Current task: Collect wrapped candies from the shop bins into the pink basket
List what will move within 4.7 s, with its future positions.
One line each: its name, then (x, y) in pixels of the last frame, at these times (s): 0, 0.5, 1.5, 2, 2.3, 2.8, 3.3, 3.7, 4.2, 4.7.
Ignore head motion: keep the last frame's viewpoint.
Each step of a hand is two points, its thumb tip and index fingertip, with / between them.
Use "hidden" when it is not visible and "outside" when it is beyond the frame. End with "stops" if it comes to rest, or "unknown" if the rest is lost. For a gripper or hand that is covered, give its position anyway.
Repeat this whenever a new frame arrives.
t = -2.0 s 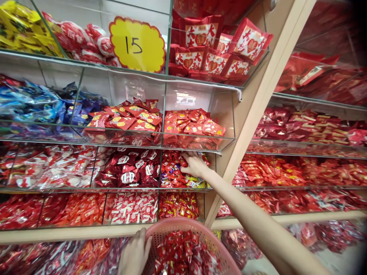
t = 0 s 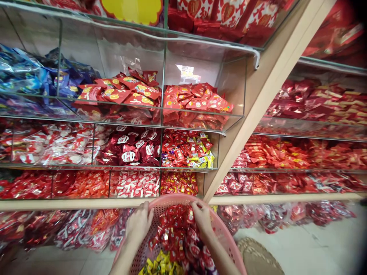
handful of red wrapped candies: (197, 207) (188, 205) (189, 204) (192, 205) (194, 206) (191, 199) (195, 207) (200, 226) (189, 220) (192, 224)
right hand: (192, 202)/(190, 206) (186, 199)/(184, 204) (186, 197)/(184, 202) unknown

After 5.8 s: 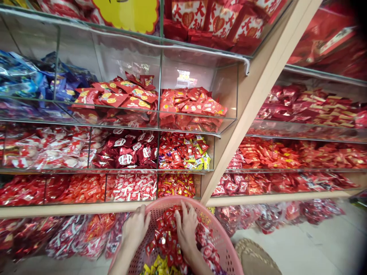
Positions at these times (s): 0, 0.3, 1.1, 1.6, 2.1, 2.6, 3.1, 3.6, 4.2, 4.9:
pink plastic basket: (177, 246) (176, 243) (178, 234) (179, 235) (178, 235) (177, 236) (177, 236) (177, 252) (176, 243) (177, 249)
handful of red wrapped candies: hidden hidden hidden hidden hidden (187, 144) (188, 145) (189, 198) (183, 205) (191, 216)
right hand: (178, 212)/(180, 202) (191, 193)/(194, 179) (177, 160)/(181, 149) (175, 163)/(181, 147) (179, 158)/(181, 147) (181, 148)/(182, 144) (186, 139)/(190, 141) (188, 189)/(187, 188) (178, 203)/(181, 199) (191, 211)/(188, 211)

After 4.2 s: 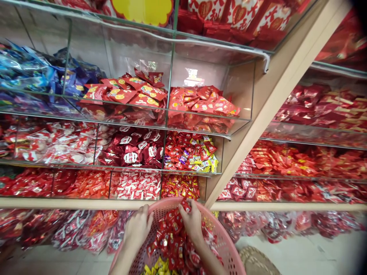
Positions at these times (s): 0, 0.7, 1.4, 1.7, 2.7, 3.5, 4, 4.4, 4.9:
pink plastic basket: (178, 247) (180, 253) (180, 255) (179, 257) (179, 259) (178, 242) (178, 251) (177, 249) (177, 245)
handful of red wrapped candies: (186, 207) (195, 219) (192, 218) (195, 215) (196, 219) (197, 216) (197, 215) (189, 210) hidden
right hand: (182, 205)/(185, 201) (195, 214)/(192, 214) (187, 214)/(190, 210) (192, 213)/(192, 212) (192, 218)/(192, 209) (195, 216)/(196, 205) (194, 214)/(196, 204) (189, 215)/(188, 192) (189, 215)/(182, 194)

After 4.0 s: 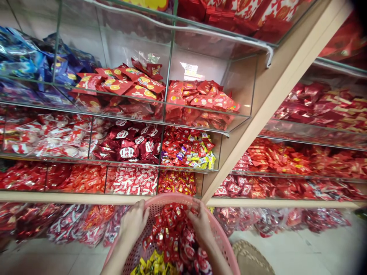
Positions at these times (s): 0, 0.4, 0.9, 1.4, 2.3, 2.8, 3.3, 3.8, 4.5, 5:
pink plastic basket: (173, 244) (172, 243) (172, 239) (172, 239) (172, 240) (174, 252) (174, 246) (175, 237) (175, 227) (175, 227)
handful of red wrapped candies: (193, 211) (185, 205) hidden hidden hidden hidden hidden hidden hidden hidden
right hand: (190, 210)/(193, 200) (185, 211)/(185, 189) (185, 210)/(178, 190) (186, 208)/(181, 192) (189, 205)/(181, 190) (181, 227)/(179, 209) (152, 242)/(148, 235) (150, 243)/(147, 236) (178, 153)/(169, 131) (172, 151)/(166, 131)

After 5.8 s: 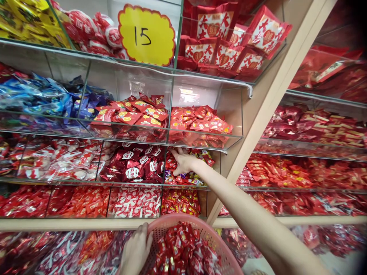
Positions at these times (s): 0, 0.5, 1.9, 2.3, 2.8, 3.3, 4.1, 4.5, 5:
pink plastic basket: (182, 254) (181, 252) (182, 248) (181, 244) (181, 243) (182, 244) (181, 249) (182, 253) outside
handful of red wrapped candies: hidden hidden hidden hidden (181, 154) (190, 153) (194, 158) (202, 168) (209, 255)
left hand: (148, 232)/(148, 227) (148, 232)/(148, 227) (147, 232)/(148, 227) (147, 232)/(147, 226) (147, 233)/(147, 226) (147, 232)/(147, 225) (147, 232)/(147, 227) (149, 231)/(147, 225) (165, 229)/(166, 223)
right hand: (175, 177)/(169, 149) (175, 173)/(168, 151) (177, 160)/(172, 149) (179, 159)/(173, 147) (178, 155)/(176, 152) (184, 152)/(186, 149) (194, 152)/(199, 151) (203, 166)/(203, 158) (211, 249)/(208, 236)

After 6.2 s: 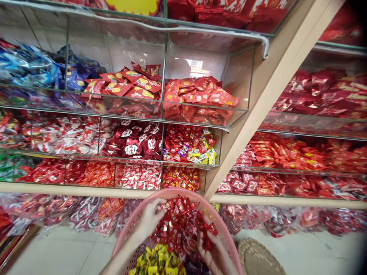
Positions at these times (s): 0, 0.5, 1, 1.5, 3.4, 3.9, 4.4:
handful of red wrapped candies: (206, 234) (207, 238) (191, 246) (186, 246) (184, 233) (183, 238) (183, 243)
left hand: (167, 209)/(167, 204) (182, 201)/(185, 194) (185, 241)/(191, 229) (183, 242)/(186, 230) (179, 219)/(184, 212) unknown
right hand: (209, 233)/(208, 226) (208, 237)/(206, 222) (188, 245)/(186, 231) (185, 243)/(183, 231) unknown

